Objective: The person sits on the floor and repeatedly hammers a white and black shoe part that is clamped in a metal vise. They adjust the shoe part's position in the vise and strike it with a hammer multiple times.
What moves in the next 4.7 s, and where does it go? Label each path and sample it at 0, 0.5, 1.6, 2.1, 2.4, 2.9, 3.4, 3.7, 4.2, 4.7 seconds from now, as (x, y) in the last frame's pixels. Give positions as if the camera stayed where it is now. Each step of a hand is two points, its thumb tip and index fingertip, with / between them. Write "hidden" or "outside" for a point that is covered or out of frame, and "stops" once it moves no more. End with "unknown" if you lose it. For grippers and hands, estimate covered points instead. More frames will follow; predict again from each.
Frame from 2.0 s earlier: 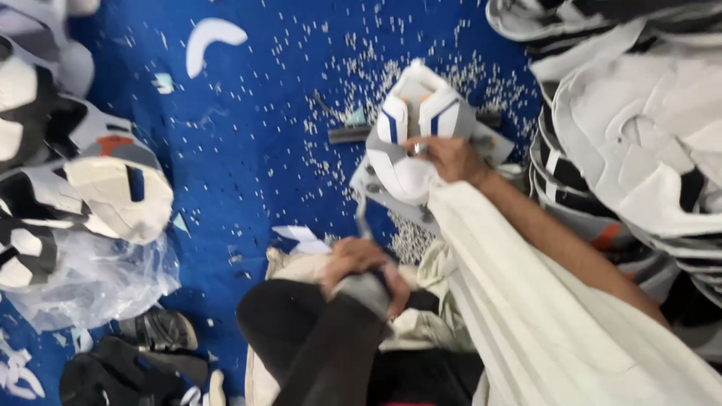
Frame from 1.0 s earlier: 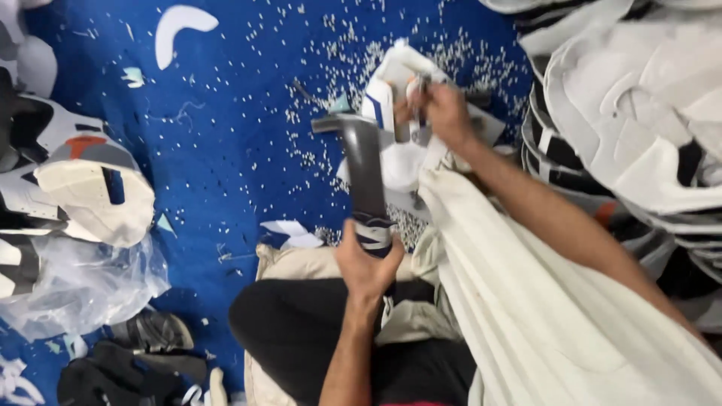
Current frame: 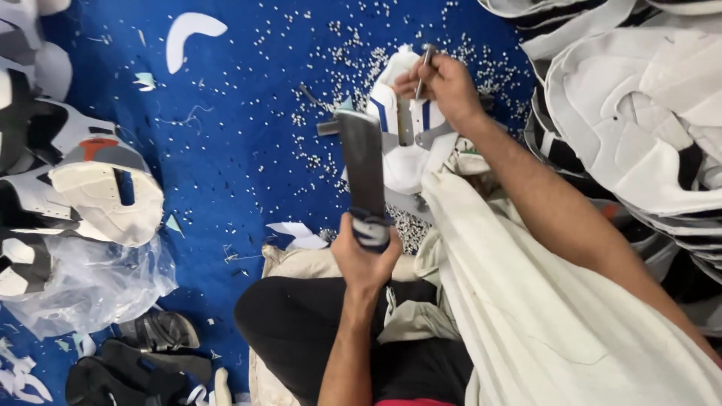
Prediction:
flat metal hammer bar with wrapped handle: (364, 189) (395, 174) (260, 316) (341, 209) (296, 375) (322, 283) (343, 266) (363, 188) (363, 181) (359, 175)
small metal hole punch: (423, 71) hidden (385, 116) (401, 88) (390, 106) (385, 98) (386, 96) (401, 67) (392, 96) hidden
left hand: (396, 230)/(372, 224) (403, 227)/(381, 218) (375, 288)/(338, 273) (377, 244)/(357, 238) (369, 285)/(331, 281) (386, 241)/(355, 235) (380, 227)/(352, 222) (391, 227)/(368, 221) (387, 222)/(366, 215) (377, 222)/(357, 208)
right hand: (420, 71)/(411, 78) (412, 110)/(400, 105) (383, 124)/(380, 127) (393, 100)/(387, 107) (388, 113)/(383, 117) (383, 101)/(378, 105) (385, 95)/(379, 99) (398, 76)/(391, 80) (387, 96)/(380, 100) (381, 100)/(371, 92)

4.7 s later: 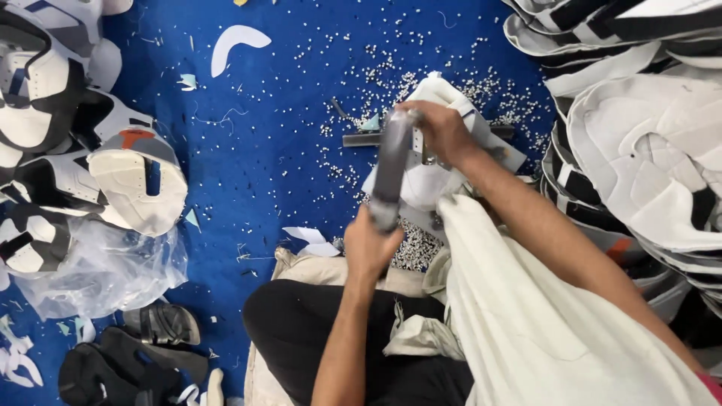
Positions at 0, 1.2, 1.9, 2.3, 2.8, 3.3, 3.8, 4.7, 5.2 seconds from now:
flat metal hammer bar with wrapped handle: (389, 178) (386, 236) (386, 236) (386, 236) (386, 236) (386, 236) (386, 236) (333, 233) (387, 210)
small metal hole punch: hidden (638, 163) hidden hidden hidden hidden (490, 139) (434, 142) (449, 126)
black and white shoe upper: hidden (636, 9) (383, 95) (432, 145) (430, 148) (435, 150) (433, 143) (436, 132) (436, 132)
left hand: (398, 228)/(380, 212) (558, 65)/(554, 50) (389, 158)/(380, 114) (434, 218)/(441, 188) (416, 208)/(425, 189) (413, 200)/(428, 181) (430, 237)/(434, 203) (404, 289)/(363, 246) (410, 249)/(389, 240)
right hand: (415, 114)/(406, 106) (602, 161)/(618, 142) (429, 117)/(419, 87) (481, 174)/(470, 148) (469, 176)/(452, 156) (460, 187)/(459, 188) (481, 134)/(473, 129) (432, 149)/(424, 142) (445, 123)/(439, 130)

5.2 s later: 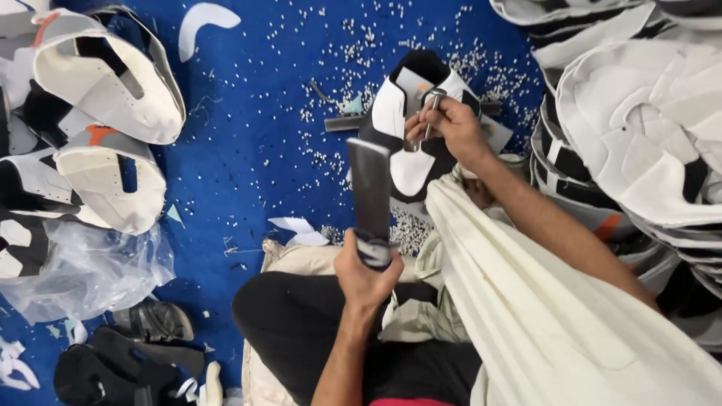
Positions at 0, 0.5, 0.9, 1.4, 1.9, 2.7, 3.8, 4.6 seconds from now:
flat metal hammer bar with wrapped handle: (371, 209) (400, 207) (353, 293) (377, 259) (331, 271) (353, 289) (367, 205) (340, 280)
small metal hole punch: (431, 116) (418, 145) (421, 126) (425, 127) (435, 101) (424, 99) (402, 124) (401, 112)
left hand: (396, 249)/(375, 241) (405, 240)/(385, 230) (398, 240)/(371, 231) (401, 232)/(382, 226) (402, 257)/(376, 248) (402, 222)/(382, 217) (390, 247)/(368, 240) (383, 243)/(349, 235)
right hand: (426, 113)/(421, 120) (426, 144)/(405, 132) (422, 126)/(412, 128) (421, 128)/(412, 121) (430, 93)/(427, 97) (417, 99)/(413, 98) (398, 120)/(393, 124) (395, 113)/(389, 117)

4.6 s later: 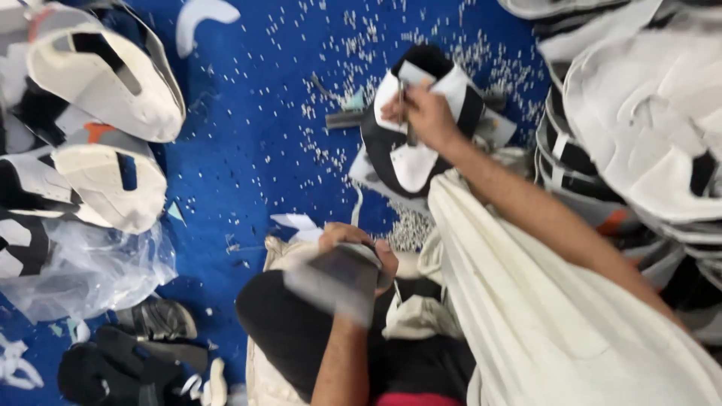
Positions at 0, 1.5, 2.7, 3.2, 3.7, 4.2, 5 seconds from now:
flat metal hammer bar with wrapped handle: (341, 276) (322, 331) (370, 261) (370, 261) (370, 261) (370, 261) (353, 254)
small metal hole punch: (403, 105) (404, 84) hidden (459, 20) (443, 103) (434, 149) (417, 113)
black and white shoe upper: hidden hidden outside (396, 69) (406, 126) (402, 116) (401, 115)
left hand: (385, 238)/(349, 231) (369, 247)/(350, 240) (336, 179)/(327, 160) (351, 81)/(353, 52) (389, 190)/(408, 160) (412, 202)/(411, 168) (381, 287)/(347, 246)
right hand: (397, 106)/(390, 110) (396, 84)/(392, 86) (448, 47)/(437, 37) (421, 45)/outside (457, 168)/(437, 146) (441, 145)/(434, 141) (418, 121)/(409, 123)

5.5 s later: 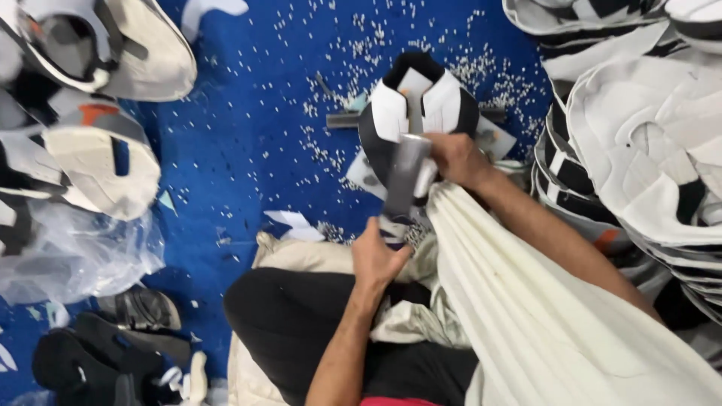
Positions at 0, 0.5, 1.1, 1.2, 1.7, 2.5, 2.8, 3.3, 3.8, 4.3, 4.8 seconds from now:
flat metal hammer bar with wrapped handle: (402, 194) (317, 351) (359, 278) (407, 189) (401, 190) (322, 304) (389, 198) (288, 387) (313, 234) (342, 206) (344, 228)
small metal hole punch: (424, 128) (424, 127) (428, 126) (428, 127) (426, 129) (432, 98) (447, 84) (394, 132) (403, 115) (406, 102) (403, 109)
left hand: (406, 248)/(386, 236) (396, 276)/(354, 264) (407, 237)/(384, 232) (407, 235)/(388, 227) (409, 236)/(389, 221) (399, 239)/(374, 225) (404, 233)/(382, 219) (377, 315)/(326, 301) (379, 264)/(334, 259) (388, 242)/(361, 233) (387, 242)/(357, 226)
right hand: (424, 150)/(413, 139) (424, 130)/(414, 132) (424, 124)/(419, 127) (423, 139)/(412, 132) (432, 129)/(417, 123) (429, 96)/(423, 98) (440, 89)/(434, 88) (395, 137)/(386, 136) (400, 116)/(394, 119) (401, 112)/(396, 114) (399, 111)/(396, 111)

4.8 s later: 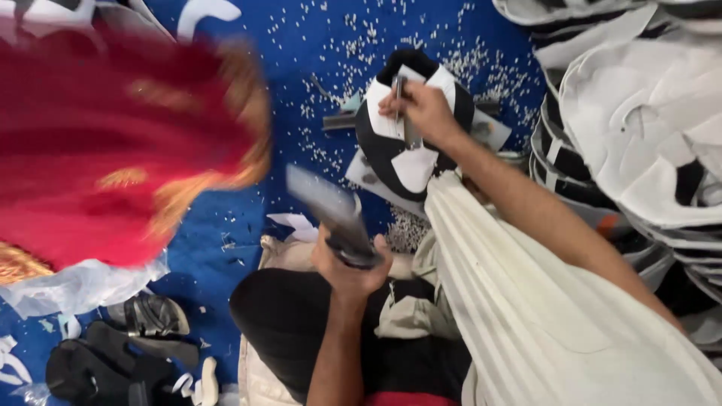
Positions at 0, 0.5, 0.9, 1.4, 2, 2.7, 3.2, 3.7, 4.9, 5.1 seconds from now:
flat metal hammer bar with wrapped handle: (338, 220) (298, 256) (381, 181) (374, 160) (364, 258) (364, 258) (364, 258) (364, 258) (383, 185) (286, 283)
small metal hole punch: (398, 97) (401, 94) (401, 115) (464, 58) outside (440, 141) (441, 118) (443, 100) (441, 98) (416, 108)
black and white shoe upper: (413, 124) (413, 124) (413, 124) (413, 124) (419, 118) (254, 81) (68, 39) stops
black and white shoe upper: hidden hidden hidden hidden outside (369, 157) (408, 111) (411, 113) (419, 115) (419, 115)
left hand: (383, 232)/(352, 217) (380, 257)/(325, 245) (392, 224)/(369, 214) (383, 214)/(362, 205) (391, 130)/(366, 111) (326, 149)/(325, 141) (394, 175)/(404, 156) (415, 220)/(411, 190) (404, 230)/(381, 218) (390, 260)/(349, 241)
right hand: (394, 100)/(391, 100) (396, 91)/(390, 95) (400, 109)/(389, 102) (392, 99)/(384, 91) outside (415, 146)/(420, 116) (451, 154)/(436, 135) (435, 117)/(425, 108) (426, 105)/(420, 109) (416, 106)/(411, 109)

